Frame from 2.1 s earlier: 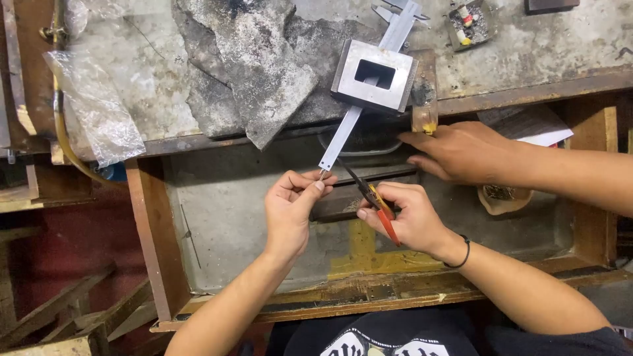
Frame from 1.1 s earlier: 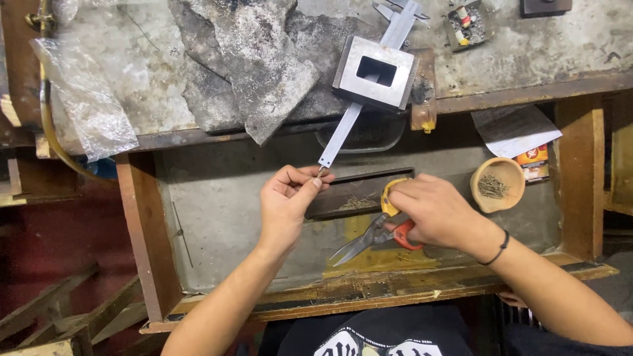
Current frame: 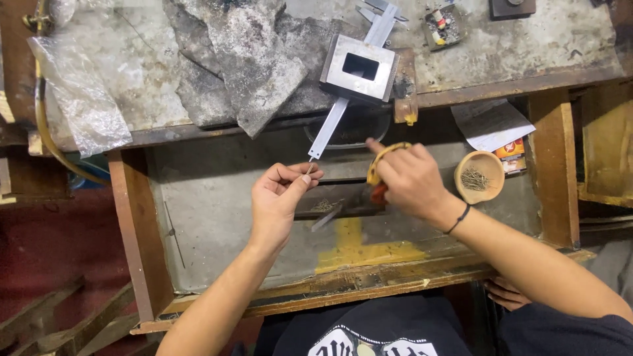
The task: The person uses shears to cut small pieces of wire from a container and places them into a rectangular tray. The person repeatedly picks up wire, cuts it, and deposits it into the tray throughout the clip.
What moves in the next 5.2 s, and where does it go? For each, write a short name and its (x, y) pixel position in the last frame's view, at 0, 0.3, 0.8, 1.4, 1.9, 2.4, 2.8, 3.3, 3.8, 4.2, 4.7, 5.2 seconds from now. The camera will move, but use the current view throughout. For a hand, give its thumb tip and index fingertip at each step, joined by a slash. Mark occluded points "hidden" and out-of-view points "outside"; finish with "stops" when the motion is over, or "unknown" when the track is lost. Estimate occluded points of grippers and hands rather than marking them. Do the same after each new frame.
red and yellow handled shears: (362, 194) (372, 179) (429, 199) (390, 192) (405, 180) (409, 179) (432, 189) (401, 219) (361, 224) (350, 228) (362, 227) (388, 224)
clear plastic container of wire: (346, 130) (353, 137) (410, 148) stops
dark rectangular metal tray: (329, 200) (329, 200) (329, 200) (329, 200) (329, 200) (329, 200) (329, 200) (329, 200) (330, 198) (322, 195) (310, 182) (310, 182)
right hand: (378, 169)/(381, 171) (385, 153)/(390, 157) (446, 178)/(452, 186) (382, 186)/(399, 186) (398, 178)/(403, 180) (409, 175)/(418, 180) (411, 201)/(439, 192) (387, 229)/(399, 218) (379, 223)/(379, 211) (366, 226)/(365, 216) (377, 238)/(380, 219) (406, 237)/(405, 219)

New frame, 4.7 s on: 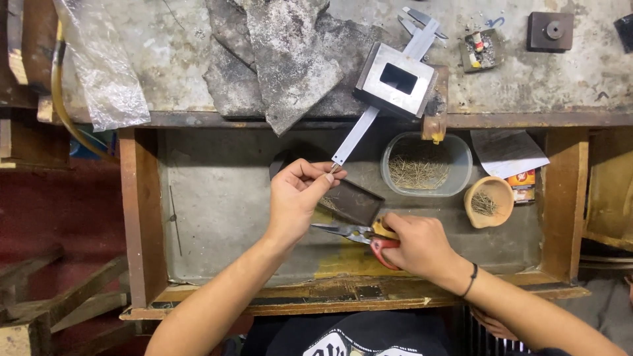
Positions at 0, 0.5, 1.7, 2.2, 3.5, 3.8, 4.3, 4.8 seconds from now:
red and yellow handled shears: (368, 235) (393, 235) (385, 207) (383, 204) (378, 223) (377, 228) (374, 231) (373, 231)
small bunch of thin wire pieces: (334, 169) (332, 169) (334, 168) (334, 168) (333, 189) (335, 196) stops
left hand: (333, 175)/(327, 179) (330, 175)/(325, 178) (334, 174)/(328, 175) (333, 174)/(328, 176) (331, 194)/(325, 198) (333, 199)/(326, 205) stops
right hand: (382, 248)/(388, 230) (409, 251)/(410, 233) (376, 227)/(392, 226) (374, 222)/(391, 223) (367, 240)/(393, 241) (370, 244)/(394, 247) (367, 248)/(388, 251) (365, 249)/(388, 252)

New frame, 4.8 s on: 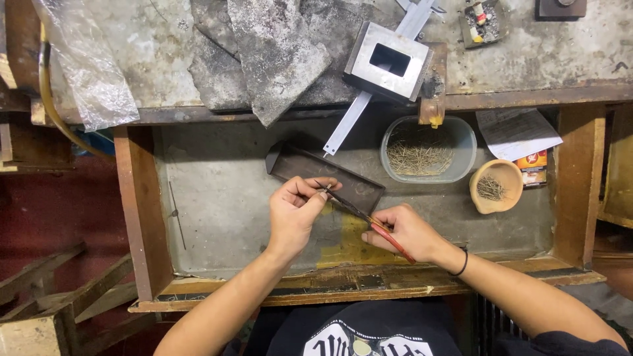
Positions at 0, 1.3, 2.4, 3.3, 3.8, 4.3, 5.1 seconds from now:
red and yellow handled shears: (372, 221) (361, 215) (406, 261) (404, 258) (409, 252) (410, 252) (464, 228)
left hand: (327, 193)/(320, 199) (323, 196)/(317, 200) (482, 218)/(480, 216) (429, 158)/(443, 155) (422, 153)/(424, 155) (425, 156)/(429, 150) (397, 229)/(403, 224)
right hand: (364, 239)/(388, 242) (359, 237)/(381, 242) (415, 268)/(417, 252) (424, 268)/(427, 250) (430, 264)/(426, 246) (432, 262)/(428, 246) (487, 239)/(483, 234)

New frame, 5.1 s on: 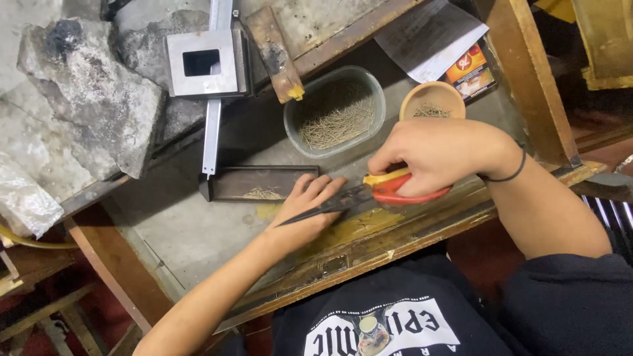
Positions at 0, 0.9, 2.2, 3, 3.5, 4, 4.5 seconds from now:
red and yellow handled shears: (366, 193) (423, 135) (406, 138) (400, 137) (394, 135) stops
left hand: (337, 207)/(342, 200) (328, 143)/(336, 137) (323, 119)/(325, 114) (332, 124)/(335, 90) (329, 122)/(333, 104) (330, 119)/(336, 108) (337, 113)/(343, 104)
right hand: (391, 195)/(391, 190) (395, 164)/(407, 162) (389, 162)/(404, 164) (382, 161)/(397, 163) (380, 159)/(395, 161) stops

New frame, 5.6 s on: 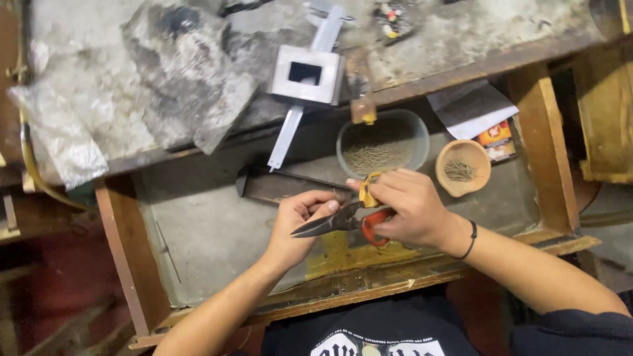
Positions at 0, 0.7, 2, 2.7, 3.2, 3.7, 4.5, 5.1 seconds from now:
red and yellow handled shears: (356, 213) (312, 236) (333, 218) (332, 219) (335, 219) (334, 220) (347, 214) (353, 212)
left hand: (337, 200)/(344, 197) (312, 211)/(321, 207) (316, 212)/(316, 204) (317, 214)/(317, 207) stops
right hand: (355, 216)/(368, 199) (302, 223)/(300, 201) (322, 211)/(313, 194) (312, 225)/(310, 197) (313, 229)/(313, 200) (313, 226)/(312, 202) (319, 223)/(317, 199) (321, 225)/(317, 201)

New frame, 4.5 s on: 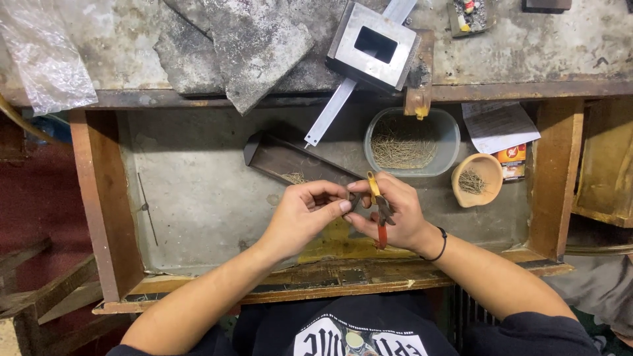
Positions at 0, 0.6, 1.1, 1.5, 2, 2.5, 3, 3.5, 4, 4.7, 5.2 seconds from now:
red and yellow handled shears: (381, 209) (388, 208) (389, 203) (375, 205) (372, 206) (365, 207) (377, 188) (382, 174) (380, 180) (365, 188) (378, 185)
small bunch of thin wire pieces: (351, 199) (351, 198) (349, 196) (347, 194) (346, 194) (346, 195) (352, 201) (352, 198) (353, 199) (334, 185) (328, 181)
left hand: (349, 202)/(351, 193) (351, 205)/(353, 197) (348, 202)/(347, 192) (346, 198)/(346, 191) (345, 201)/(348, 192) (345, 197)/(350, 192) (349, 205)/(352, 201) (350, 204)/(350, 198) (357, 206)/(351, 199) (332, 186)/(334, 183) (326, 186)/(325, 184)
right hand: (347, 212)/(350, 187) (348, 215)/(351, 189) (348, 216)/(352, 188) (345, 208)/(349, 185) (342, 212)/(346, 183) (338, 209)/(344, 185) (352, 199)/(356, 197) (358, 194)/(361, 195) (356, 194)/(359, 195) (359, 205)/(373, 199) (376, 204)/(397, 199)

